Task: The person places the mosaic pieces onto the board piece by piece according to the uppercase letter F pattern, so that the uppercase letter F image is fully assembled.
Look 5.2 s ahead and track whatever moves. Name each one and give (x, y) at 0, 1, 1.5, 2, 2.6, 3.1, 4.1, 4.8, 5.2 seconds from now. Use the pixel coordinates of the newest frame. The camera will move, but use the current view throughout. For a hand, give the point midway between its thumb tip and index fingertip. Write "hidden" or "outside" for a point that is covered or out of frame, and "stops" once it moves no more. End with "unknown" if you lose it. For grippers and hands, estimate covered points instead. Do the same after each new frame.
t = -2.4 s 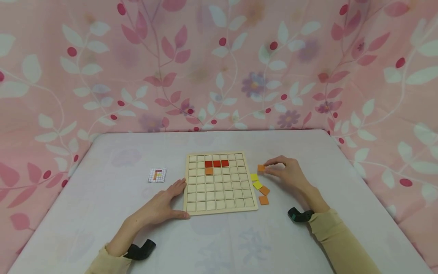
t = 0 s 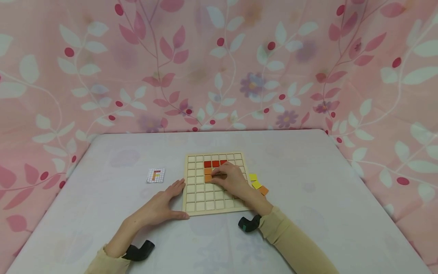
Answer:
orange square tile: (264, 190) (264, 190) (264, 190) (264, 190) (264, 190) (264, 191) (262, 184) (258, 180) (238, 181)
right hand: (209, 179) (209, 179) (213, 177) (246, 171) (265, 178) (264, 190) (265, 184) (260, 180) (240, 182)

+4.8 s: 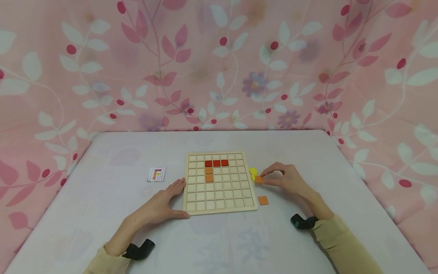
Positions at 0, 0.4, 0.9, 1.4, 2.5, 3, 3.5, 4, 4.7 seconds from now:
orange square tile: (259, 180) (239, 180) (218, 181) (214, 182) (210, 186) stops
right hand: (261, 180) (240, 182) (220, 181) (215, 183) (210, 187) (210, 187) (210, 187) (211, 186) (255, 180)

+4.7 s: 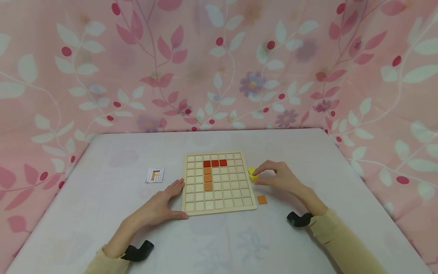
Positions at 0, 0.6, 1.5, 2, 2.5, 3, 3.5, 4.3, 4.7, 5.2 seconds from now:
orange square tile: (262, 199) (262, 200) (260, 193) (259, 192) (259, 189) (248, 183) (227, 188) (212, 191) (210, 194) (209, 195)
right hand: (253, 180) (260, 193) (261, 193) (261, 193) (261, 190) (250, 183) (228, 188) (211, 192) (209, 195) (209, 196)

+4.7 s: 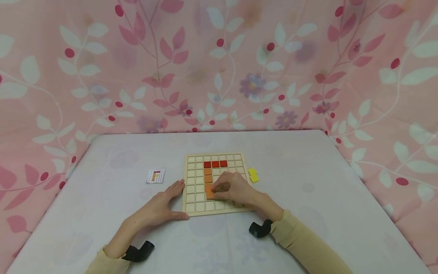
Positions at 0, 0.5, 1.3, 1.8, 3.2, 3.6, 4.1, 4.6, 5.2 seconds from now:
yellow square tile: (253, 171) (253, 171) (253, 171) (253, 171) (252, 172) (252, 171) (252, 170) (252, 169) (243, 172)
right hand: (210, 195) (210, 197) (210, 197) (210, 196) (253, 170) (254, 171) (254, 171) (254, 170) (246, 172)

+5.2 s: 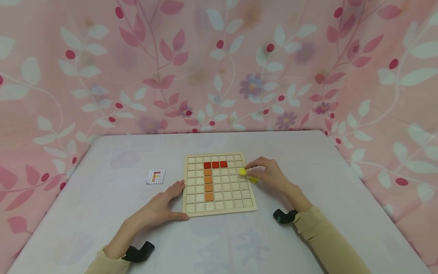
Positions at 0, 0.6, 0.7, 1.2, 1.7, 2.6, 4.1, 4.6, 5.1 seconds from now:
yellow square tile: (243, 172) (225, 177) (222, 177) (216, 180) stops
right hand: (245, 172) (226, 177) (224, 178) (217, 180) (218, 179) (218, 179) (225, 172) (251, 168) (255, 174)

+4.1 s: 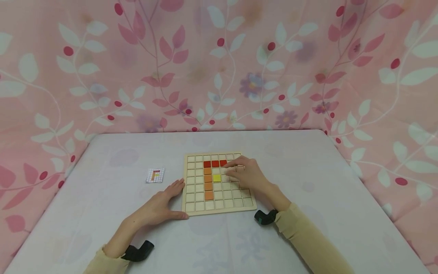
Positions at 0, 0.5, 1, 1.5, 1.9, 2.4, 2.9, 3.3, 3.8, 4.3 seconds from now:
yellow square tile: (255, 178) (255, 178) (255, 178) (254, 177) (253, 177) (253, 176) (251, 174) (236, 176) (225, 176) (226, 177)
right hand: (225, 172) (251, 167) (255, 173) (254, 177) (254, 178) (255, 177) (252, 174) (236, 177) (226, 177) (226, 177)

